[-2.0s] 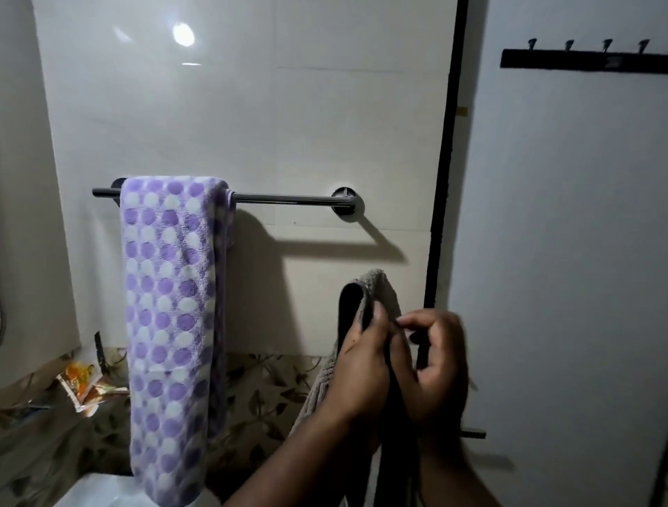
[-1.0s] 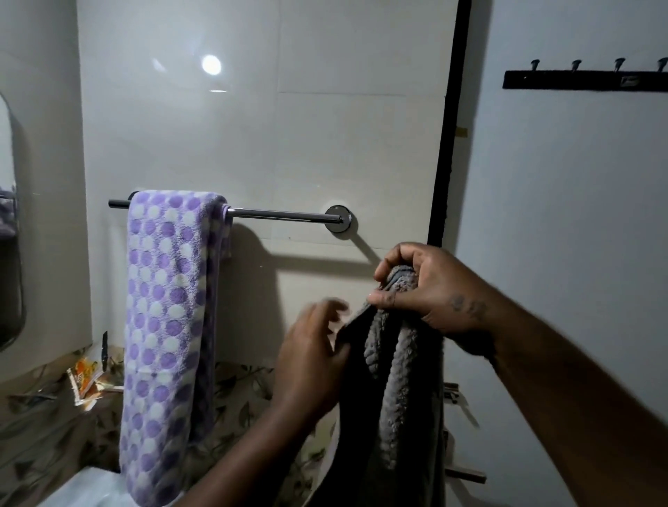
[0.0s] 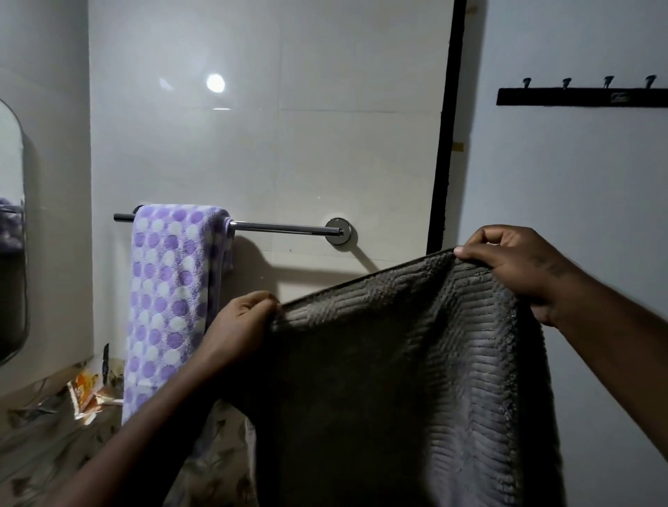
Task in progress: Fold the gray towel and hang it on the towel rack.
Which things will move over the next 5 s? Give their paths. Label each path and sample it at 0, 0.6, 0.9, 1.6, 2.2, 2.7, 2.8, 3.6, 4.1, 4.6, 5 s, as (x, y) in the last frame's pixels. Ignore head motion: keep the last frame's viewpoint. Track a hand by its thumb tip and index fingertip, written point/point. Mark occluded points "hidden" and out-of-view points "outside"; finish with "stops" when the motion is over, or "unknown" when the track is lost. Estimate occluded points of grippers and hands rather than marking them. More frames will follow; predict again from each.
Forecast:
gray ribbed towel: (397, 387) (371, 396) (378, 373) (345, 394) (354, 386) (336, 396) (334, 395) (333, 405) (331, 401) (332, 389) (330, 399)
left hand: (284, 307)/(289, 320) (414, 286)/(400, 281) (372, 235)/(367, 259) (372, 286)/(361, 285) (348, 251)/(347, 243) (367, 262)/(346, 281) (369, 259)/(338, 275) (373, 317)/(369, 292) (376, 302)/(362, 288) (345, 271)/(345, 270) (366, 291)/(353, 295)
right hand: (452, 249)/(464, 261) (403, 260)/(405, 261) (402, 258)/(409, 269) (391, 292)/(389, 293) (366, 291)/(368, 292) (372, 299)/(370, 307) (369, 309)/(365, 315) (376, 303)/(373, 303) (380, 309)/(376, 299) (362, 310)/(361, 319) (367, 287)/(368, 288)

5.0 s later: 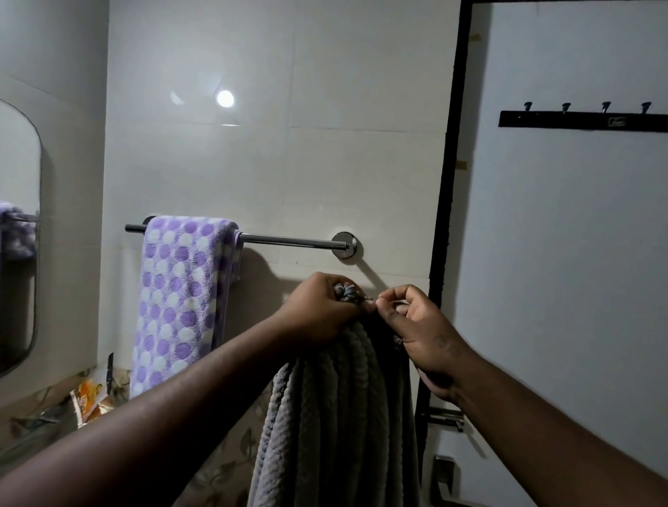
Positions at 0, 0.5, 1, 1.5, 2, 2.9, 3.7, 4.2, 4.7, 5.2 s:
gray ribbed towel: (339, 413) (355, 413) (348, 420) (347, 420) (345, 425) (337, 418) (348, 425) (333, 417) (330, 410) (335, 411)
left hand: (375, 306)/(362, 309) (379, 318)/(366, 303) (398, 329)/(377, 316) (390, 333)/(379, 306) (388, 332)/(362, 324) (373, 309)/(361, 308) (393, 335)/(379, 312) (356, 312)/(344, 315) (355, 310)/(342, 314) (340, 304)/(322, 307)
right hand: (376, 302)/(376, 302) (369, 315)/(377, 313) (388, 323)/(386, 320) (387, 315)/(388, 319) (388, 333)/(385, 327) (388, 345)/(389, 339) (380, 335)/(381, 319) (404, 337)/(402, 333) (386, 339)/(390, 347) (393, 325)/(392, 333)

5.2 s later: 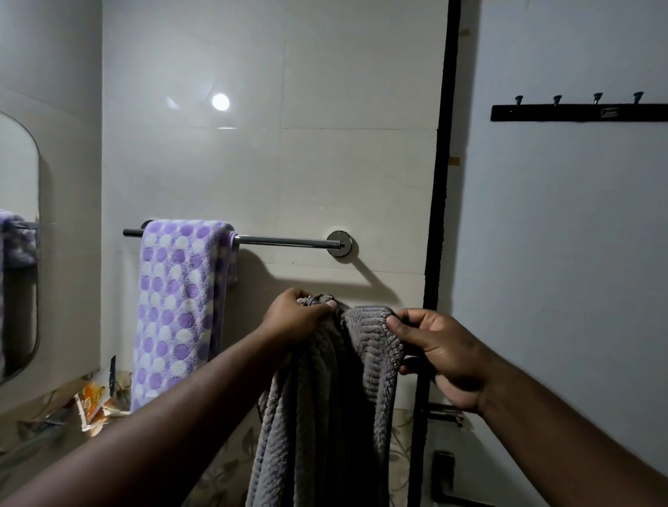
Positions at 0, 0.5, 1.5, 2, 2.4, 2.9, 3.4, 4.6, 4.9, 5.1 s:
gray ribbed towel: (329, 408) (319, 429) (357, 411) (356, 424) (341, 438) (342, 440) (368, 420) (383, 399) (386, 397) (392, 396)
left hand: (334, 303)/(317, 306) (356, 288)/(348, 307) (324, 321)/(320, 342) (358, 334)/(361, 331) (349, 354)/(341, 337) (345, 346)/(346, 341) (371, 333)/(357, 323) (362, 375)/(358, 385) (354, 372)/(348, 388) (359, 374)/(353, 389)
right hand: (384, 322)/(383, 329) (334, 336)/(328, 334) (400, 320)/(400, 323) (366, 306)/(371, 314) (341, 358)/(350, 348) (356, 352)/(351, 350) (379, 322)/(372, 336) (422, 274)/(413, 276) (419, 271)/(412, 275) (416, 269)/(410, 274)

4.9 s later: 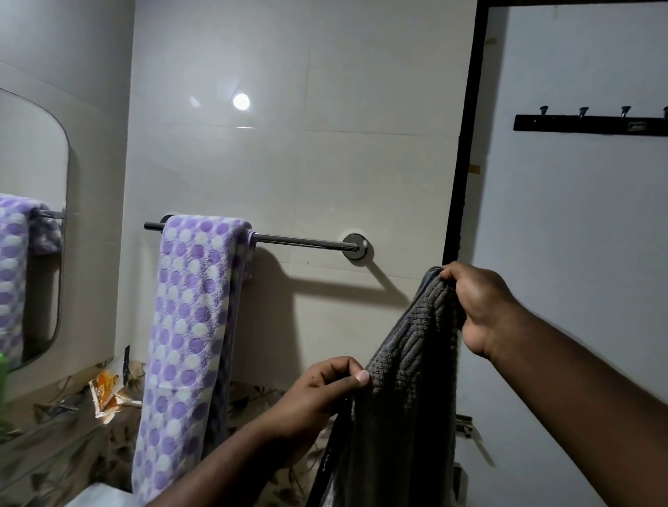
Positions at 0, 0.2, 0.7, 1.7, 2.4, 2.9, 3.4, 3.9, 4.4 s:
gray ribbed towel: (402, 402) (407, 402) (401, 429) (403, 405) (403, 429) (388, 415) (396, 407) (363, 418) (359, 440)
left hand: (371, 376)/(364, 391) (374, 378)/(368, 392) (384, 334)/(373, 332) (356, 386)/(346, 389) (366, 352)/(368, 342) (318, 392)/(333, 369) (282, 482)/(297, 442) (240, 386)/(227, 407) (357, 345)/(364, 366)
right hand: (439, 278)/(432, 281) (436, 276)/(430, 281) (371, 354)/(375, 338) (401, 275)/(408, 295) (366, 365)/(355, 345) (379, 316)/(386, 325) (426, 277)/(430, 285) (423, 300)/(433, 308) (340, 327)/(353, 347)

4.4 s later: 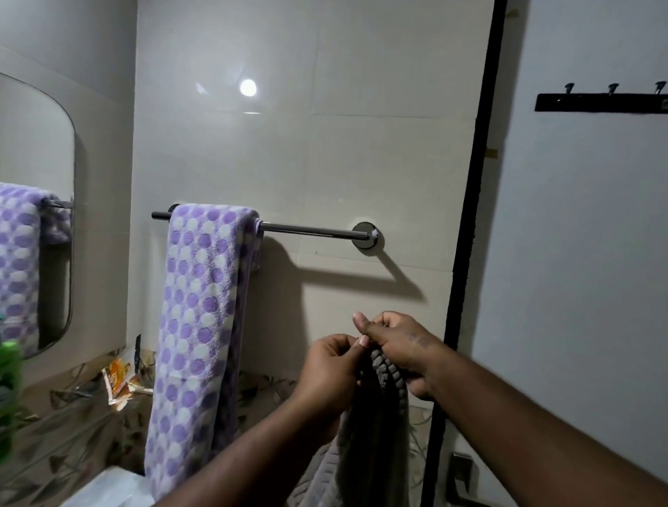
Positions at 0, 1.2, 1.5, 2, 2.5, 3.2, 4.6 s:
gray ribbed towel: (371, 434) (379, 445) (376, 423) (395, 377) (349, 383) (370, 398) (311, 299)
left hand: (368, 337)/(375, 358) (367, 362)/(371, 351) (369, 379)/(365, 348) (303, 389)/(274, 394) (278, 271)/(259, 270) (373, 256)/(361, 270) (313, 210)/(308, 211)
right hand: (350, 318)/(364, 339) (376, 370)/(374, 348) (399, 326)/(404, 310) (452, 255)/(470, 241) (479, 281)/(494, 268) (373, 270)/(387, 267) (348, 182)/(357, 177)

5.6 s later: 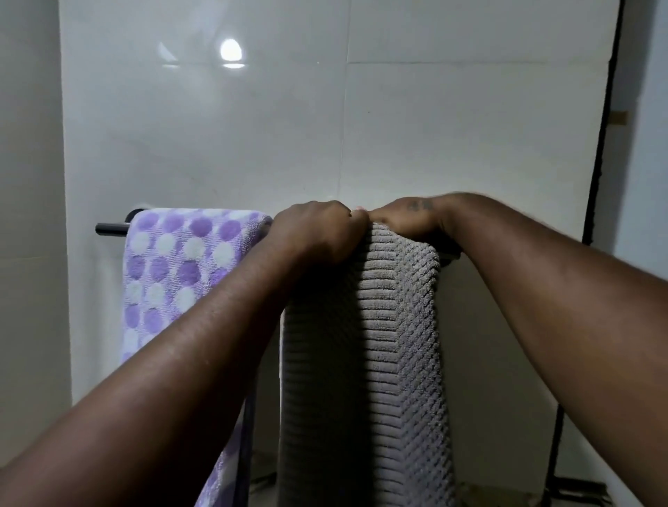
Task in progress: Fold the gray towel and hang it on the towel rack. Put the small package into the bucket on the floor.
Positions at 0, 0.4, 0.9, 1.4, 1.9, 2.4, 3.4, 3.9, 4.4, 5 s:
gray ribbed towel: (365, 361) (338, 379) (333, 404) (347, 363) (347, 363) (347, 363) (347, 363) (347, 363) hidden hidden
small orange and white package: outside outside outside outside outside (53, 501) outside hidden hidden hidden
left hand: (357, 205)/(340, 225) (355, 208)/(334, 232) (297, 247)/(273, 219) (85, 390)/(85, 347) outside outside outside unknown
right hand: (358, 217)/(364, 242) (371, 201)/(369, 202) (315, 224)/(307, 193) (124, 381)/(104, 328) (87, 466)/(82, 407) (125, 467)/(125, 444) outside unknown

